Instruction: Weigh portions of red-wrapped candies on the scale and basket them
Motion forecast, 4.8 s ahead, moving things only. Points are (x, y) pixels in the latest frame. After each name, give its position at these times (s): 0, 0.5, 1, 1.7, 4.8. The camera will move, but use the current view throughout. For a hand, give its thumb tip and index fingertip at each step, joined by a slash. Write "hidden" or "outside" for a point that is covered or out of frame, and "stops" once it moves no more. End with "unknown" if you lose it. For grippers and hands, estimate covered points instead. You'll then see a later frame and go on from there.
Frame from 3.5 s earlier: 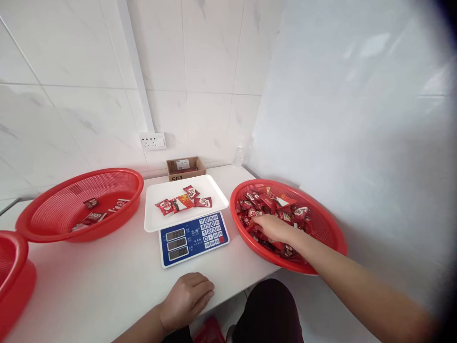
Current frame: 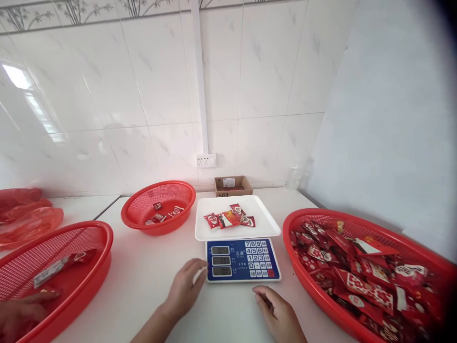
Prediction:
red plastic basket: (159, 207) (159, 207) (157, 226) (34, 259) (34, 259)
red plastic basket: (51, 276) (51, 276) (51, 276) (51, 276) (147, 210)
left hand: (205, 272)/(209, 268) (169, 230)/(165, 219) (137, 251)/(135, 255) (133, 256)/(129, 250) (132, 220)/(122, 211)

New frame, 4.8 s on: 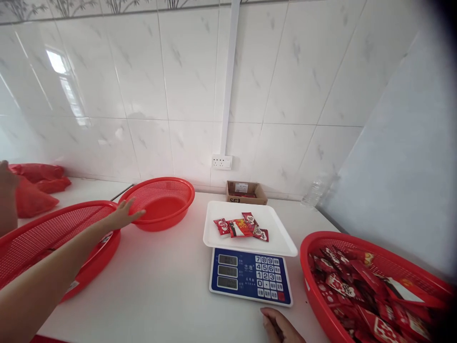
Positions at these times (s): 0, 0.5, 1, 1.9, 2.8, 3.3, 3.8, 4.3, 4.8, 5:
red plastic basket: (157, 203) (163, 204) (167, 211) stops
red and orange candy packet: (240, 228) (240, 228) (240, 228) (241, 229) (186, 216) stops
left hand: (141, 211)/(132, 200) (136, 218)/(136, 215) (209, 233)/(211, 216) (247, 240)/(247, 219) (265, 247)/(262, 221) (265, 233)/(258, 223) unknown

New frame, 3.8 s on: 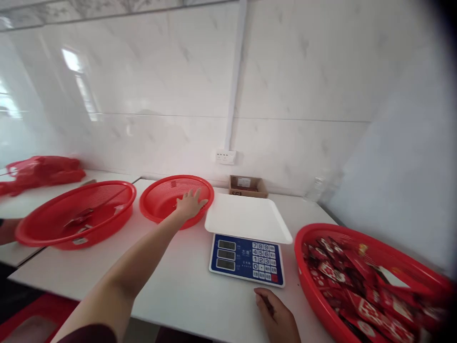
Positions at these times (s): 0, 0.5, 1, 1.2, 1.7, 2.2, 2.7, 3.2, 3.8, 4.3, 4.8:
long red candy bar: hidden hidden hidden hidden hidden hidden hidden (342, 247) (250, 211) (236, 206) (236, 206)
bright red patterned candy: hidden hidden hidden hidden hidden hidden hidden hidden (266, 215) (251, 224) (251, 224)
right hand: (259, 298)/(255, 294) (302, 290)/(294, 265) (337, 316)/(328, 277) (335, 310)/(325, 275) (332, 301)/(336, 278) (326, 268)/(324, 242) (333, 255)/(323, 249) (361, 242)/(358, 240) (268, 204)/(268, 200) (258, 209)/(257, 204) (270, 209)/(268, 206)

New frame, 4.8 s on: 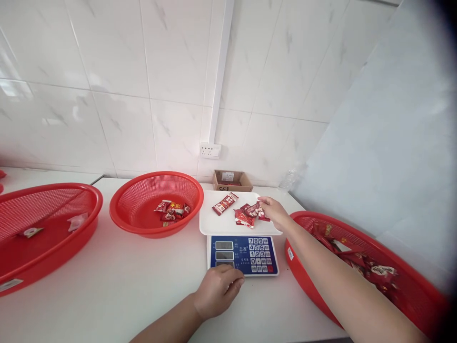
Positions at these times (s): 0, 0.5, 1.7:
right hand: (259, 202)/(255, 198) (261, 195)/(258, 191) (261, 256)/(254, 248)

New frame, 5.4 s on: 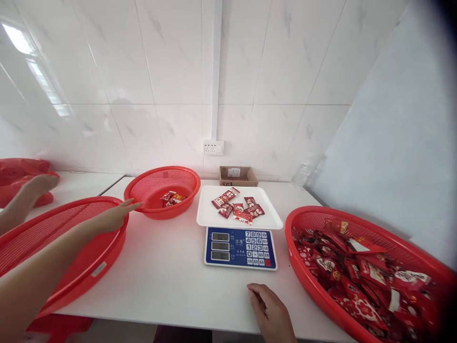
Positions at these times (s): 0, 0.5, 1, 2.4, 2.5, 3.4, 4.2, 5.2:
red plastic basket: (61, 259) (84, 271) (122, 256) (154, 208) stops
red plastic basket: hidden (153, 190) (107, 187) (87, 194) stops
small square red candy: (226, 211) (226, 211) (226, 211) (213, 202) (199, 196) (187, 211) stops
bright red patterned candy: (243, 216) (243, 216) (243, 216) (243, 216) (243, 216) (226, 194) (147, 211) (147, 211)
small dark red candy: (256, 211) (256, 211) (256, 211) (256, 211) (256, 211) hidden (224, 200) (156, 224)
small square red candy: (250, 201) (250, 201) (250, 201) (250, 201) (250, 201) hidden hidden (229, 196)
right hand: (251, 291)/(246, 290) (250, 292)/(245, 290) (251, 290)/(246, 289) (251, 293)/(246, 290) (251, 294)/(246, 291) (217, 198)/(218, 191) (218, 202)/(213, 199) (216, 182)/(217, 186)

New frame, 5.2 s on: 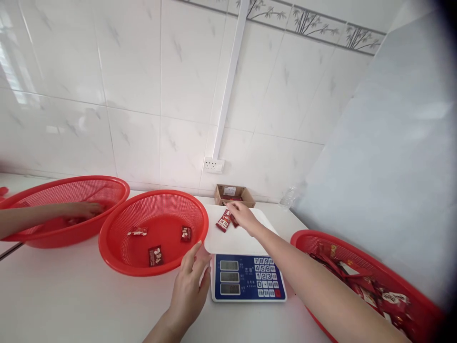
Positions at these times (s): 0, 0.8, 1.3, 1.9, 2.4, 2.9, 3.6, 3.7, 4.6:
long red candy bar: (226, 219) (234, 212) (157, 253) stops
small square red candy: (234, 217) (158, 216) stops
handful of red-wrapped candies: hidden hidden hidden hidden (332, 265) (321, 278) (242, 230) stops
left hand: (204, 267)/(212, 257) (205, 268)/(213, 261) (209, 267)/(213, 260) (213, 267)/(217, 265) (216, 273)/(222, 274) (216, 274)/(221, 274) (211, 273)/(220, 275) stops
right hand: (228, 203)/(225, 207) (235, 222)/(229, 219) (230, 224)/(227, 206) (324, 316)/(300, 274) (335, 272)/(321, 266) (328, 293)/(315, 282) (243, 225)/(238, 210) (243, 224)/(239, 209) (230, 239)/(224, 230)

